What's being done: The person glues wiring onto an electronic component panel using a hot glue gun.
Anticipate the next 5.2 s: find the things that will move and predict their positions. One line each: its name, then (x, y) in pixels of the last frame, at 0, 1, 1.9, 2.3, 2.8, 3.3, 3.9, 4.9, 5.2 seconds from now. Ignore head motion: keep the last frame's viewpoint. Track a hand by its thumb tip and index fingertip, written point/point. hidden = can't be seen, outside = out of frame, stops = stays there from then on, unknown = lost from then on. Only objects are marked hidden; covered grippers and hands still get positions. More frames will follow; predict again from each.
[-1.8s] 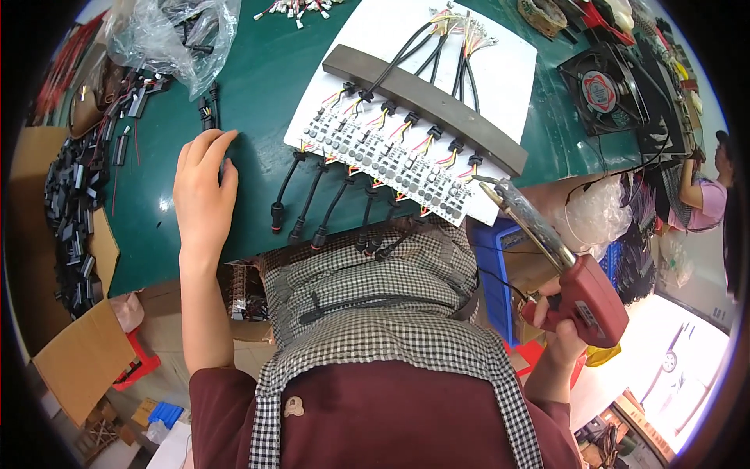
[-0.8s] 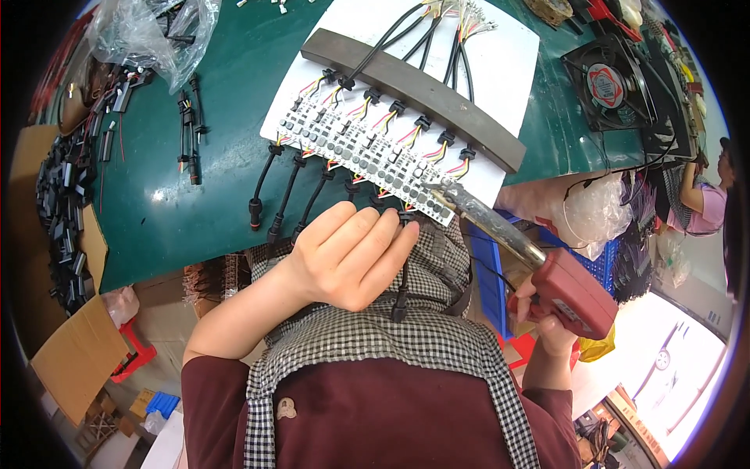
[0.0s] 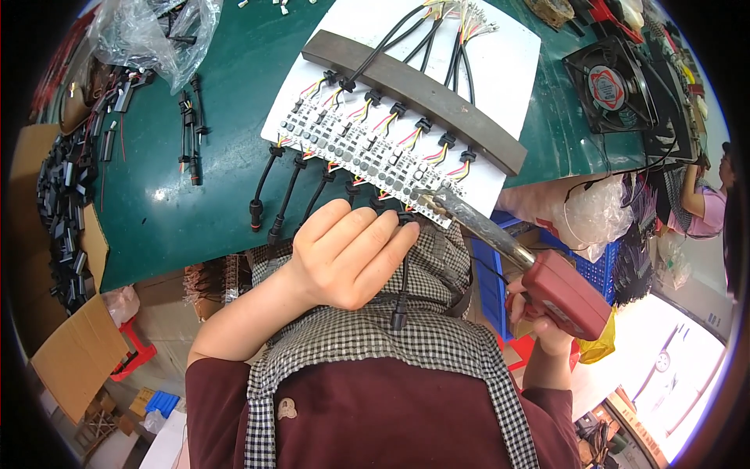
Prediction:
red glue/soldering gun: (554, 287) (559, 291) (572, 283) (574, 285) (568, 291) (560, 289) (559, 285) (512, 256) (524, 256)
black connector cable with colored leads: (195, 148) (195, 148) (222, 169) (216, 162) (317, 226) (368, 256) (381, 256) (422, 290) (419, 277)
black connector cable with colored leads: (404, 276) (402, 216) (389, 241) (389, 241) (389, 241) hidden hidden hidden hidden
left hand: (387, 245)/(407, 220) (386, 235)/(395, 225) (211, 180)/(201, 165) (234, 160)/(226, 152) (327, 236)/(346, 207) (374, 236)/(397, 228) (383, 245)/(403, 233) (414, 288)/(425, 267) (411, 283)/(425, 260)
right hand: (528, 330)/(531, 252) (528, 340)/(530, 269) (549, 318)/(551, 259) (551, 321)/(554, 263) (541, 330)/(543, 263) (535, 332)/(536, 258) (527, 331)/(532, 260) (447, 287)/(466, 245) (449, 288)/(473, 243)

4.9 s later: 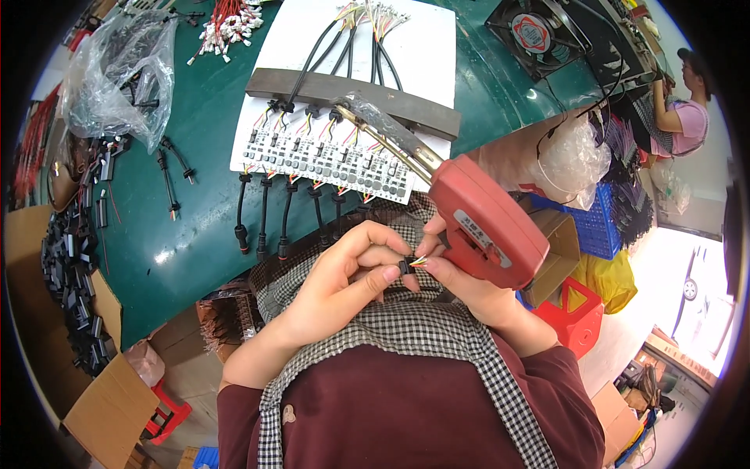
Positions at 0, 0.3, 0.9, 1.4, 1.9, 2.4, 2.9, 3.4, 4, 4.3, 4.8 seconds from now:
red glue/soldering gun: (478, 213) (489, 209) (472, 203) (516, 227) (547, 252) (538, 262) stops
black connector cable with colored leads: (402, 269) (395, 256) (403, 263) (382, 240) (382, 208) stops
left hand: (394, 269)/(401, 248) (389, 264)/(398, 240) (401, 269)/(398, 247) (375, 248)/(378, 235) (356, 246)/(376, 209) (360, 244)/(379, 205) (360, 242)/(376, 204) (357, 243)/(376, 204) (362, 233)/(372, 210) (359, 240)/(374, 204) (368, 232)/(374, 209)
right hand: (425, 260)/(431, 216) (427, 260)/(437, 212) (420, 259)/(424, 217) (451, 268)/(475, 190) (532, 299)/(515, 225) (524, 306)/(509, 238) (499, 298)/(500, 262) (498, 303)/(502, 256) (496, 298)/(499, 264) (500, 299)/(502, 260) (506, 299)/(505, 250)

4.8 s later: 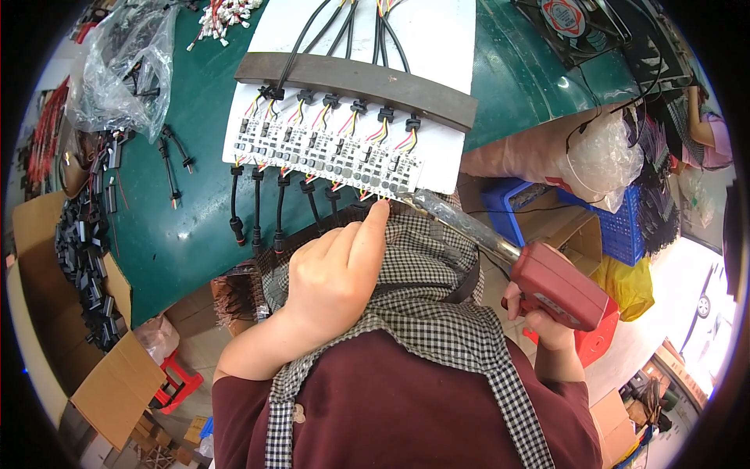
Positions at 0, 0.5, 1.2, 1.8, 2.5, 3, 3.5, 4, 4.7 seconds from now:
red glue/soldering gun: (551, 280) (548, 279) (548, 282) (551, 285) (545, 288) (561, 286) (567, 298) (569, 289) (570, 286)
black connector cable with colored leads: (383, 200) (384, 202) (389, 204) (389, 202) (390, 202) (389, 200) (381, 205) (376, 195) (371, 217)
left hand: (369, 227)/(376, 205) (362, 237)/(377, 200) (368, 231)/(382, 207) (370, 237)/(384, 203) (371, 237)/(385, 201) (373, 235)/(383, 202) (376, 219)/(380, 200) (361, 227)/(365, 200) (374, 223)/(361, 217)
right hand: (515, 312)/(521, 256) (507, 307)/(511, 275) (507, 308)/(511, 277) (514, 310)/(521, 269) (508, 314)/(518, 269) (527, 329)/(531, 260) (537, 338)/(544, 255) (542, 332)/(541, 253) (542, 328)/(547, 248)

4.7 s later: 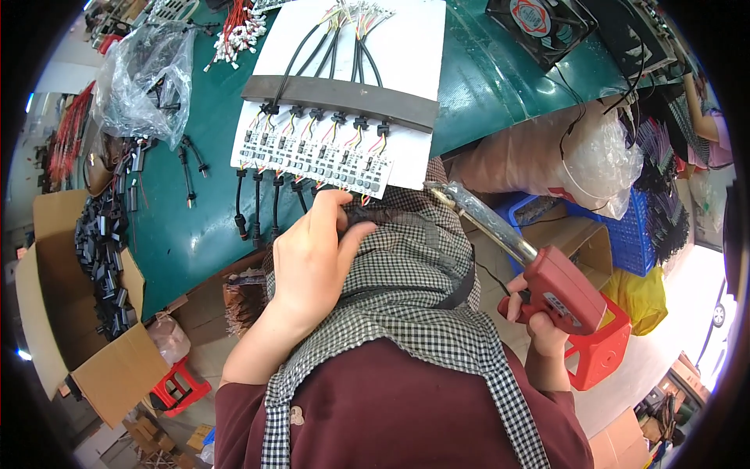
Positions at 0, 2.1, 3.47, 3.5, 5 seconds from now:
red glue/soldering gun: (558, 284) (533, 288) (540, 282) (540, 282) (557, 268)
black connector cable with colored leads: (356, 216) hidden (376, 210) (376, 210) (382, 236)
right hand: (527, 327)/(535, 248) (499, 321)/(516, 253) (506, 321)/(516, 247) (506, 321)/(517, 246) (524, 320)/(530, 246)

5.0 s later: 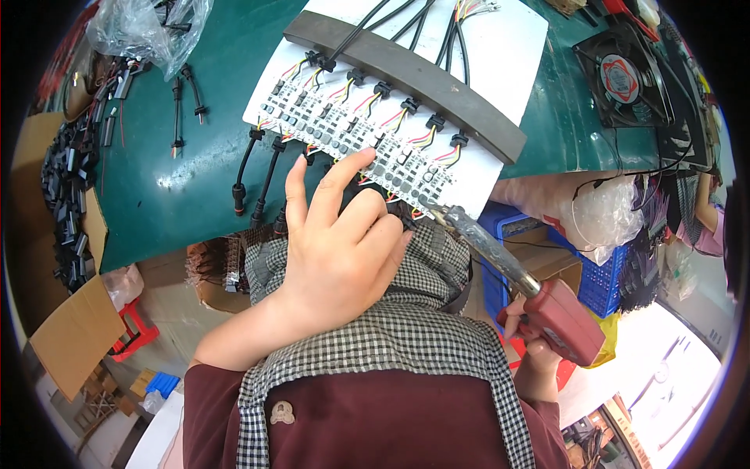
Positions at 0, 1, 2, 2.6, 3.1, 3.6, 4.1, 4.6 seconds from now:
red glue/soldering gun: (557, 314) (563, 300) (619, 329) (596, 309) (577, 287) (549, 265) (504, 246) (488, 226)
gray rectangular module with red and black wires: (123, 84) (123, 84) (123, 84) (175, 120) (170, 146) (157, 173) (182, 179) (177, 181)
left hand: (391, 235)/(384, 238) (399, 237)/(385, 239) (151, 121)/(153, 99) (183, 163)/(192, 135) (183, 152)/(176, 135) (219, 156)/(219, 146) (271, 147)/(259, 144) (258, 133)/(253, 139)
right hand: (516, 354)/(536, 284) (535, 345)/(543, 263) (567, 388)/(594, 293) (551, 354)/(572, 273) (540, 335)/(545, 262) (514, 317)/(508, 243) (456, 307)/(474, 206) (453, 281)/(452, 205)

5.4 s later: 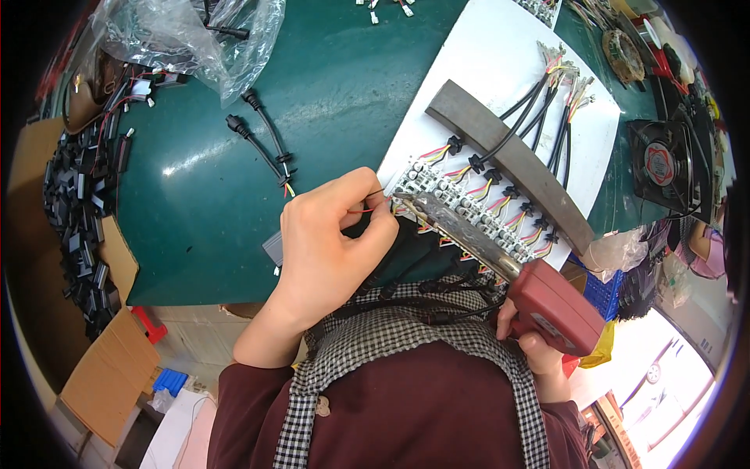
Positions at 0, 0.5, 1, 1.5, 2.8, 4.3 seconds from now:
red glue/soldering gun: (547, 299) (548, 298) (553, 302) (554, 305) (548, 301) (574, 294)
gray rectangular module with red and black wires: (275, 247) (276, 246) (273, 247) hidden (271, 238) (310, 228)
gray rectangular module with red and black wires: (122, 155) (122, 155) (122, 155) (122, 155) (122, 155) (240, 215)
left hand: (376, 212)/(365, 212) (377, 212)/(367, 208) (366, 213)/(358, 206) (367, 210)/(371, 190) (372, 206)/(370, 209) (231, 142)/(224, 145)
right hand: (513, 348)/(525, 261) (514, 345)/(525, 260) (522, 351)/(531, 259) (520, 356)/(532, 263) (519, 345)/(523, 267) (554, 337)/(552, 272)

